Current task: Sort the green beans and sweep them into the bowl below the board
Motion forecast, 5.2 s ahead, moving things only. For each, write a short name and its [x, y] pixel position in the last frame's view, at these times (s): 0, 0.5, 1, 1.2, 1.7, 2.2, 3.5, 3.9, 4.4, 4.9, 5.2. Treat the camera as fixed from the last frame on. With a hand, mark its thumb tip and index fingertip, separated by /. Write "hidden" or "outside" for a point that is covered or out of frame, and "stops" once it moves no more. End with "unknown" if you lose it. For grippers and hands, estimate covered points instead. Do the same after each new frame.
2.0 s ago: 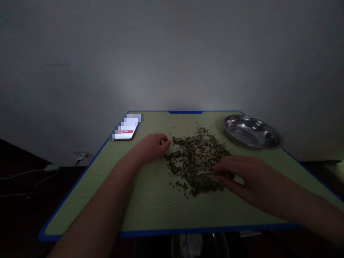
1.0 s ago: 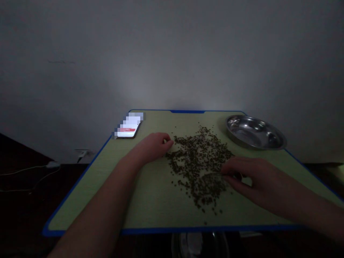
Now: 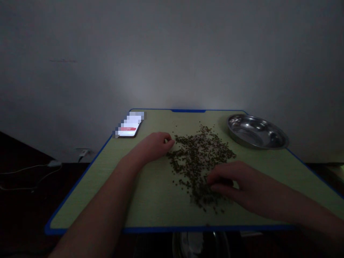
clear plastic protractor: [211, 193] [211, 193] [212, 193] [212, 194] [214, 193] [218, 189] [213, 192] [213, 193] [208, 175] [206, 153] [214, 154]
pile of green beans mixed with rice: [201, 161] [201, 161] [201, 161] [201, 161] [201, 161] [202, 161] [202, 161] [201, 160] [198, 156] [197, 150] [197, 151]
right hand: [212, 187]/[210, 193] [212, 187]/[208, 191] [212, 186]/[207, 189] [212, 187]/[208, 191] [215, 185]/[210, 188] [226, 188]/[219, 187] [214, 186]/[210, 189] [212, 185]/[210, 189] [208, 169]/[208, 173] [205, 149]/[206, 151] [218, 153]/[218, 156]

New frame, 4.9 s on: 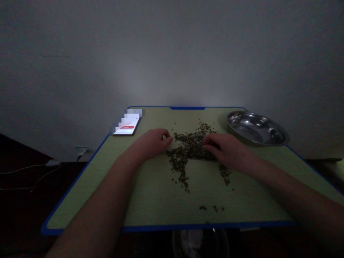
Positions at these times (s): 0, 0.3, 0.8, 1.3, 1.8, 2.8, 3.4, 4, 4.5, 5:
clear plastic protractor: [205, 150] [213, 151] [246, 167] [233, 160] [245, 159] [218, 158] [220, 155] [223, 156] [220, 156] [206, 150]
right hand: [204, 146]/[205, 149] [217, 150]/[218, 153] [250, 161]/[249, 165] [237, 156]/[235, 160] [250, 154]/[249, 158] [218, 155]/[220, 160] [221, 150]/[221, 154] [227, 150]/[226, 153] [223, 149]/[222, 153] [207, 147]/[207, 151]

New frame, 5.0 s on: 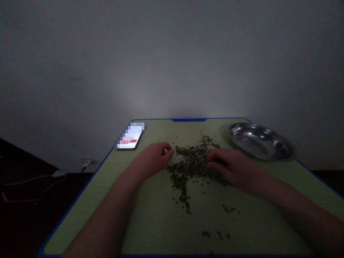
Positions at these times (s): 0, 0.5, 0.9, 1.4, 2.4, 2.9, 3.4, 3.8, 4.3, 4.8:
clear plastic protractor: [209, 167] [205, 170] [209, 171] [215, 170] [208, 175] [203, 174] [200, 175] [201, 173] [202, 147] [210, 168]
left hand: [173, 151]/[171, 156] [174, 152]/[172, 157] [175, 152]/[173, 158] [175, 152]/[172, 157] [175, 154]/[172, 158] [176, 153]/[173, 159] [176, 154]/[173, 159] [176, 154]/[173, 159] [195, 154]/[192, 153] [173, 136]/[175, 141]
right hand: [209, 163]/[210, 168] [206, 166]/[205, 169] [212, 166]/[210, 169] [219, 164]/[217, 167] [211, 171]/[209, 174] [207, 169]/[202, 172] [205, 171]/[200, 174] [207, 171]/[200, 172] [206, 148]/[207, 130] [211, 164]/[206, 166]

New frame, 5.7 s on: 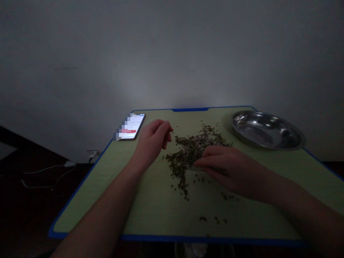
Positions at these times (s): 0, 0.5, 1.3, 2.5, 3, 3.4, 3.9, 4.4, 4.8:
clear plastic protractor: [199, 168] [196, 171] [208, 140] [212, 175] [208, 184] [204, 187] [206, 190] [192, 189] [202, 191]
left hand: [170, 124]/[172, 132] [171, 125]/[173, 133] [198, 157]/[196, 155] [187, 139]/[180, 153] [189, 141]/[181, 154] [189, 141]/[181, 154] [189, 142]/[182, 154] [188, 141]/[182, 152] [183, 139]/[179, 149]
right hand: [204, 170]/[194, 171] [203, 171]/[190, 176] [216, 144]/[223, 128] [219, 173]/[212, 176] [213, 181]/[209, 186] [209, 184]/[205, 189] [211, 186]/[207, 189] [199, 184]/[195, 187] [207, 183]/[206, 189]

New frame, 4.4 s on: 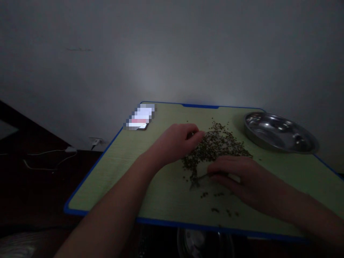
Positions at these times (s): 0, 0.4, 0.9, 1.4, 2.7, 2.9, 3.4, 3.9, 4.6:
clear plastic protractor: [206, 180] [215, 183] [203, 169] [208, 166] [207, 175] [200, 173] [198, 156] [239, 146] [240, 159]
pile of green beans mixed with rice: [215, 147] [211, 146] [208, 145] [207, 146] [208, 145] [209, 144] [205, 143] [218, 145] [216, 144]
left hand: [205, 134]/[196, 145] [200, 131]/[194, 141] [200, 131]/[194, 141] [200, 131]/[193, 141] [200, 133]/[193, 143] [200, 133]/[193, 142] [185, 121]/[182, 131] [189, 123]/[184, 131] [190, 127]/[184, 135]
right hand: [213, 175]/[208, 179] [222, 176]/[218, 181] [207, 166]/[203, 171] [216, 165]/[211, 166] [215, 174]/[211, 176] [206, 169]/[203, 172] [203, 154]/[201, 158] [243, 145]/[239, 147] [245, 159]/[241, 164]

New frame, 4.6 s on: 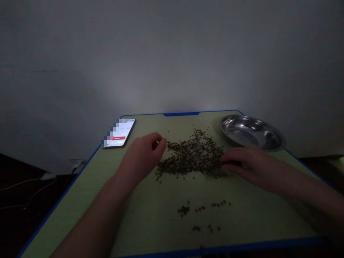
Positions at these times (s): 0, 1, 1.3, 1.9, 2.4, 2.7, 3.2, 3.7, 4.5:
clear plastic protractor: [219, 168] [204, 153] [214, 156] [213, 161] [209, 161] [212, 163] [209, 169] [201, 170] [195, 171]
left hand: [166, 141]/[162, 150] [167, 142]/[163, 152] [167, 142]/[161, 153] [167, 144]/[162, 154] [167, 143]/[163, 154] [168, 144]/[163, 156] [169, 145]/[165, 156] [170, 147]/[168, 155] [171, 147]/[168, 156]
right hand: [223, 167]/[221, 172] [208, 152]/[208, 159] [217, 154]/[216, 159] [217, 160]/[216, 165] [214, 160]/[212, 165] [218, 164]/[216, 170] [214, 167]/[215, 173] [204, 168]/[203, 174] [198, 168]/[199, 175]

